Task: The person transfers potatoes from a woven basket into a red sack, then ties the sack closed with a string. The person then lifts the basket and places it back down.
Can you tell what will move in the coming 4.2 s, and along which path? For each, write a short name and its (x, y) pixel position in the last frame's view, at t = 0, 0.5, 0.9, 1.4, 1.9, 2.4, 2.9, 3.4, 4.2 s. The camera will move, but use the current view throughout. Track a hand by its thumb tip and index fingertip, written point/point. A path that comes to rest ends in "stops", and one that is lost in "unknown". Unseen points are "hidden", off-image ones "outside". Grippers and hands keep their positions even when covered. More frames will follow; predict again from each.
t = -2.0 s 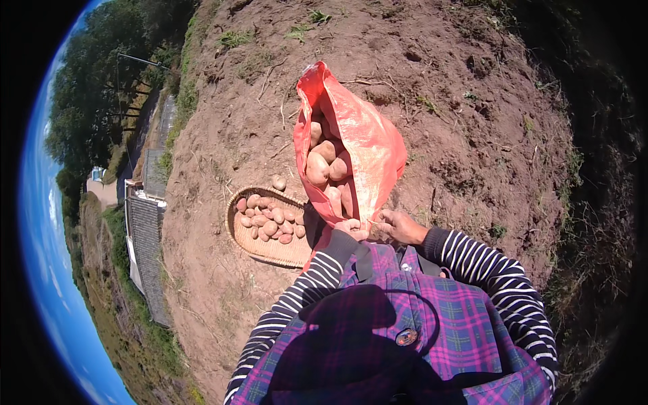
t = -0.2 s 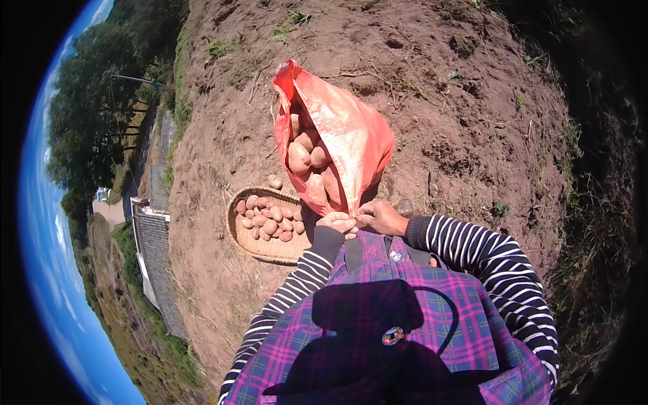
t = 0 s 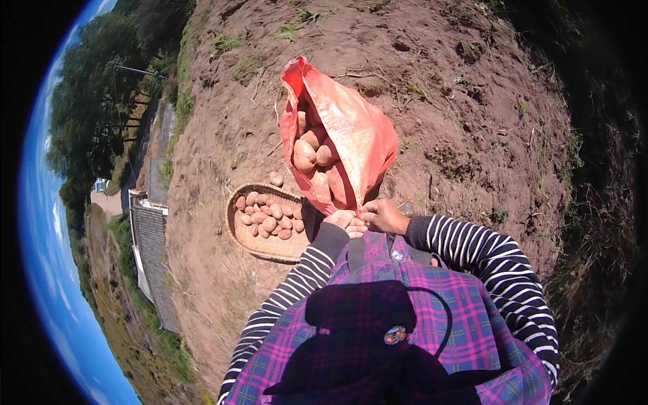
red sack of potatoes: (337, 137) (326, 139) (324, 139) (323, 135) (315, 128) (319, 132) (317, 132) (309, 130) (309, 130)
thin pale string: hidden (344, 200) (332, 210) hidden hidden hidden hidden hidden hidden
left hand: (351, 212)/(355, 214) (320, 205)/(321, 198) (314, 206)/(322, 202) (313, 200)/(315, 196) (308, 203)/(312, 199) (309, 201)/(310, 199) (303, 200)/(302, 201) (297, 200)/(296, 199) (296, 197)/(299, 195)
right hand: (362, 215)/(362, 216) (347, 205)/(348, 205) (332, 210)/(335, 205) (351, 197)/(350, 196) (332, 210)/(334, 206) (343, 199)/(338, 194) (332, 201)/(332, 196) (316, 191)/(311, 193) (309, 196)/(316, 198)

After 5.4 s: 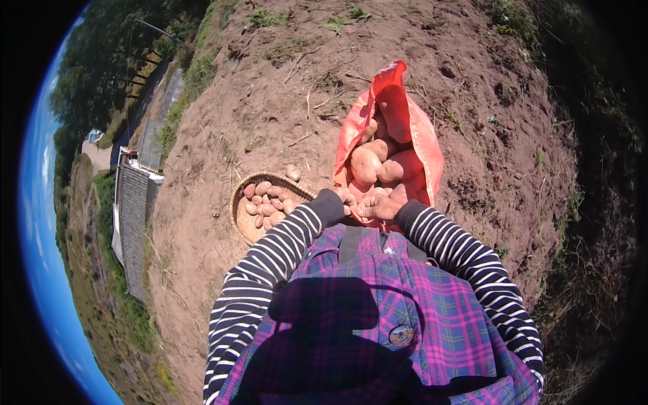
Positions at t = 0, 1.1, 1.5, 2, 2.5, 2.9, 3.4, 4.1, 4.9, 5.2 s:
red sack of potatoes: (389, 149) (402, 142) (398, 141) (393, 157) (393, 157) (393, 157) (393, 157) (400, 154) stops
thin pale string: (362, 219) (267, 174) (512, 103) (542, 117) (565, 167) (564, 226) (555, 269) (427, 336) (356, 205) (366, 199)
left hand: (345, 213)/(350, 210) (134, 197)/(145, 195) (378, 190)/(385, 173) (376, 256)/(403, 257) (350, 287)/(379, 297) (355, 270)/(368, 273) (327, 294)/(333, 294) (404, 191)/(398, 193) (415, 183)/(408, 180) (420, 182)/(417, 178)
right hand: (359, 213)/(365, 217) (379, 170)/(378, 178) (485, 130)/(477, 135) (502, 141)/(492, 141) (532, 179)/(523, 174) (529, 224)/(521, 216) (527, 262)/(521, 253) outside (355, 218)/(361, 213) (358, 212)/(360, 208)

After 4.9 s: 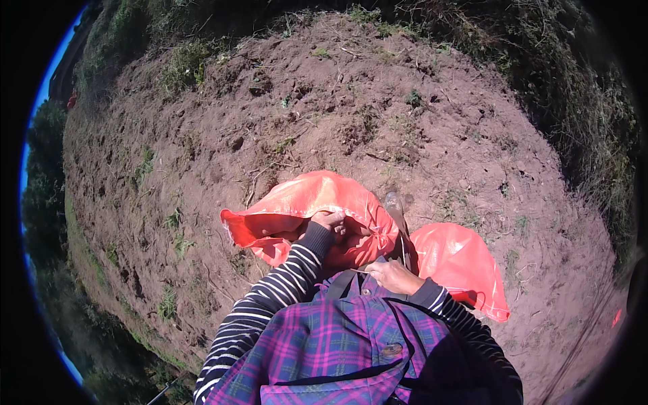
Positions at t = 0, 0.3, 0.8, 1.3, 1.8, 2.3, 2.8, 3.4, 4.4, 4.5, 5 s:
thin pale string: (360, 271) (355, 261) (346, 244) (353, 237) (353, 233) (365, 208) (373, 209) stops
left hand: (342, 210)/(339, 217) (341, 203)/(337, 206) (342, 207)/(342, 208) (342, 207)/(341, 208) (343, 202)/(344, 205) (335, 200)/(337, 206) (332, 205)/(332, 211) (330, 211)/(329, 217) stops
right hand: (373, 273)/(369, 266) (367, 270)/(364, 267) (357, 249)/(352, 246) (360, 241)/(355, 239) (357, 241)/(352, 243) (340, 228)/(337, 221) (341, 219)/(334, 219) (342, 219)/(338, 218) (341, 223)/(339, 227) (342, 223)/(340, 228) (338, 220)/(336, 223)

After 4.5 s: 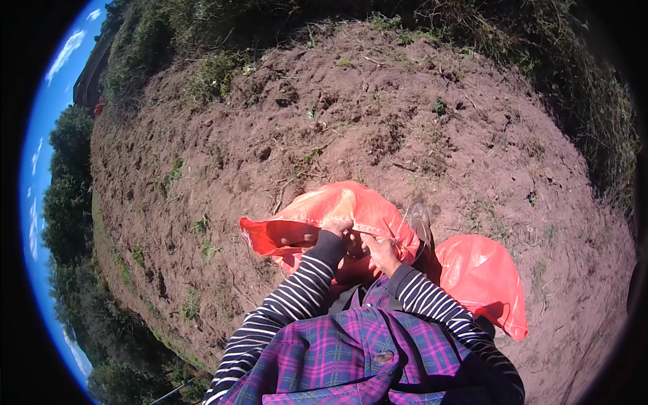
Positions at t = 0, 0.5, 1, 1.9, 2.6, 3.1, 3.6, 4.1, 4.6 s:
left hand: (348, 218)/(349, 224) (351, 220)/(349, 226) (344, 219)/(345, 224) (350, 222)/(351, 226) (349, 226)/(347, 228) (349, 224)/(346, 227) (349, 224)/(348, 228) (351, 222)/(351, 228) (341, 221)/(332, 218)
right hand: (363, 235)/(360, 239) (358, 232)/(356, 234) (360, 231)/(359, 239) (359, 230)/(356, 230) stops

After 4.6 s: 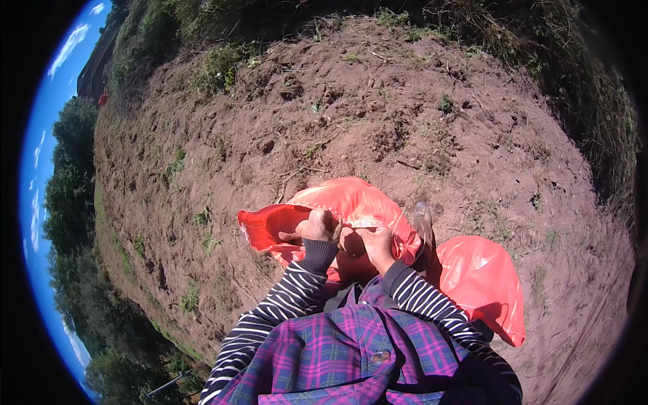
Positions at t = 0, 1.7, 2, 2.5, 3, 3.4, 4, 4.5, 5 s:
red sack of potatoes: (334, 220) (251, 319) (319, 242) (333, 228) (334, 230) (333, 227) (335, 226) (327, 234) (324, 235)
thin pale string: (395, 221) (282, 282) (282, 282) (378, 208) (404, 222) (401, 214) (401, 218) (398, 203) (397, 205)
left hand: (342, 218)/(332, 215) (214, 303)/(204, 293) (339, 258)/(329, 248) (359, 266)/(354, 265) (354, 266)/(353, 267) (358, 267)/(358, 265) (359, 264)/(358, 262) (341, 284)/(341, 282) (339, 285)/(342, 282)
right hand: (359, 227)/(360, 227) (225, 334)/(213, 310) (344, 108)/(333, 122) (372, 226)/(369, 223) (370, 256)/(370, 254) (366, 257)/(365, 255) (360, 245)/(358, 243) (347, 275)/(348, 274) (350, 274)/(355, 275)

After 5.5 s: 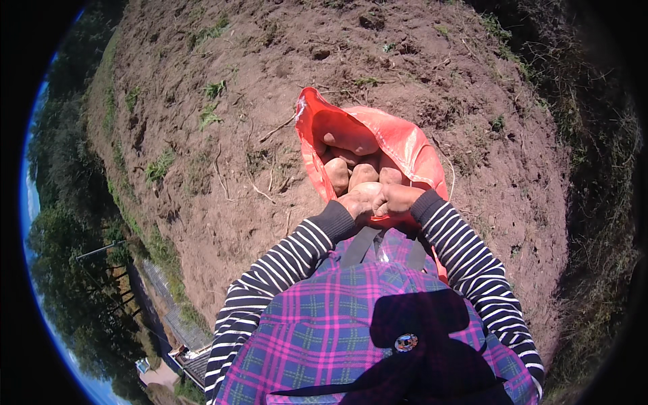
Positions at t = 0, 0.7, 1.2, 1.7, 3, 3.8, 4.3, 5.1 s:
red sack of potatoes: (371, 160) (370, 159) (370, 159) (374, 158) (380, 155) (391, 160) (401, 168) (398, 154)
thin pale string: (452, 174) (454, 171) (453, 173) (315, 188) (477, 107) (451, 170) (451, 236) (549, 98)
left hand: (371, 213)/(376, 205) (366, 214)/(375, 207) (364, 219)/(363, 213) (277, 197)/(282, 212) (365, 154)/(359, 152) (386, 202)/(387, 201) (405, 214)/(401, 210) (376, 167)/(398, 154)
right hand: (379, 215)/(382, 217) (377, 215)/(376, 214) (374, 216)/(377, 216) (362, 198)/(361, 177) (470, 122)/(459, 124) (439, 223)/(429, 220) (422, 277)/(415, 266) (541, 124)/(530, 119)

